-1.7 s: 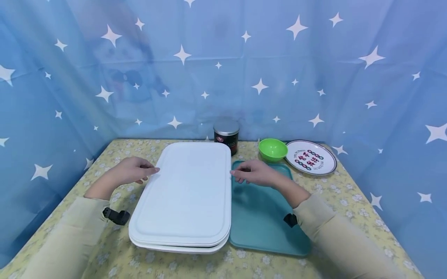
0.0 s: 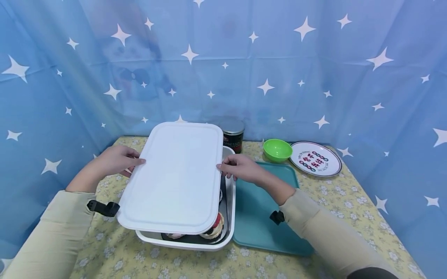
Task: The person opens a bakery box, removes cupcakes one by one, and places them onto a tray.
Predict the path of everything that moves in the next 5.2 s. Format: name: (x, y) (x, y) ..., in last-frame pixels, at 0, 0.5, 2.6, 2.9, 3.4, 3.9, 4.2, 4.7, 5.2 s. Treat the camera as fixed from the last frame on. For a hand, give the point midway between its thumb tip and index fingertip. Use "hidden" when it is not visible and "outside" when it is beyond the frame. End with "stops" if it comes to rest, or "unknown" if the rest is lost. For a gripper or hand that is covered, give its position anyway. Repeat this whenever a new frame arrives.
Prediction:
white box lid: (177, 174) (163, 170) (120, 187) stops
left hand: (150, 161) (135, 157) (91, 178) (91, 162) (96, 155) (114, 152) (130, 155) (165, 162) (167, 167)
right hand: (224, 169) (212, 168) (160, 167) (161, 162) (169, 153) (189, 147) (202, 150) (215, 169) (215, 171)

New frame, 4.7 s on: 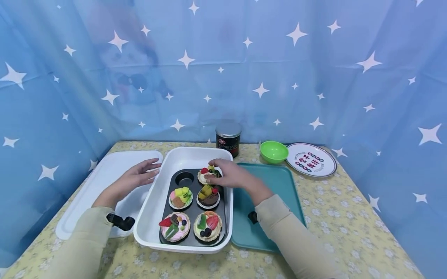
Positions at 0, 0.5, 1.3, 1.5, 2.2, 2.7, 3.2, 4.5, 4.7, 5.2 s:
cream cupcake with berries in tan cup: (207, 175) (208, 175) (208, 174) (207, 172) (209, 171) (211, 168) (215, 164) (250, 162) (250, 163) (249, 167)
right hand: (213, 171) (213, 173) (213, 173) (211, 173) (211, 170) (214, 167) (217, 163) (253, 160) (253, 161) (252, 165)

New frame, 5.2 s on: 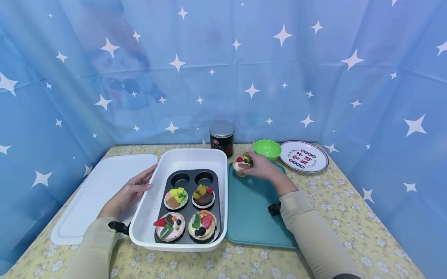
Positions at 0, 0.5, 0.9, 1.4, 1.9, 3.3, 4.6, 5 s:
right hand: (246, 163) (246, 163) (246, 163) (246, 162) (244, 159) (211, 194) (209, 196) (209, 197)

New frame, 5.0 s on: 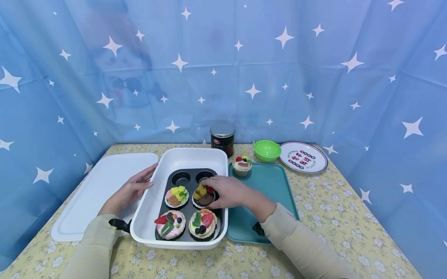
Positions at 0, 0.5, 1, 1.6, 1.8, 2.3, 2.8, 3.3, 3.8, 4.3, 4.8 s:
chocolate cupcake with yellow fruit: (204, 195) (203, 195) (202, 195) (202, 195) (201, 192) (209, 183) (227, 176) (257, 160) (267, 164) (266, 167) (267, 168)
right hand: (209, 196) (208, 196) (208, 195) (207, 194) (206, 193) (215, 184) (233, 178) (262, 161) (272, 164) stops

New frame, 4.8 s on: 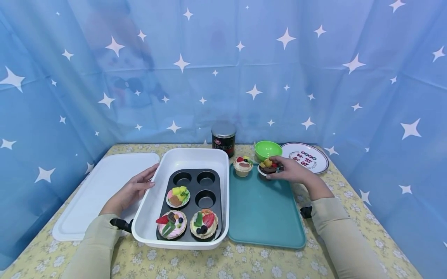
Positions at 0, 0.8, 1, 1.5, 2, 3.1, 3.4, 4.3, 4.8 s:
right hand: (273, 167) (270, 162) (270, 162) (259, 161) (224, 172) (181, 199) stops

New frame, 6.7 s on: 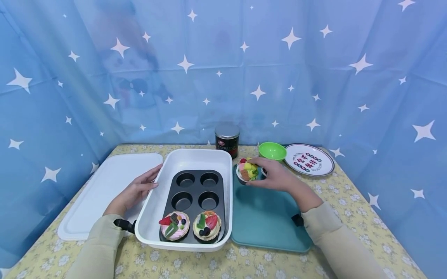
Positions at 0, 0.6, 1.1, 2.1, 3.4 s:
pink cupcake with yellow and green topping: (248, 172) (248, 175) (247, 181) stops
right hand: (252, 174) (252, 178) (251, 181) stops

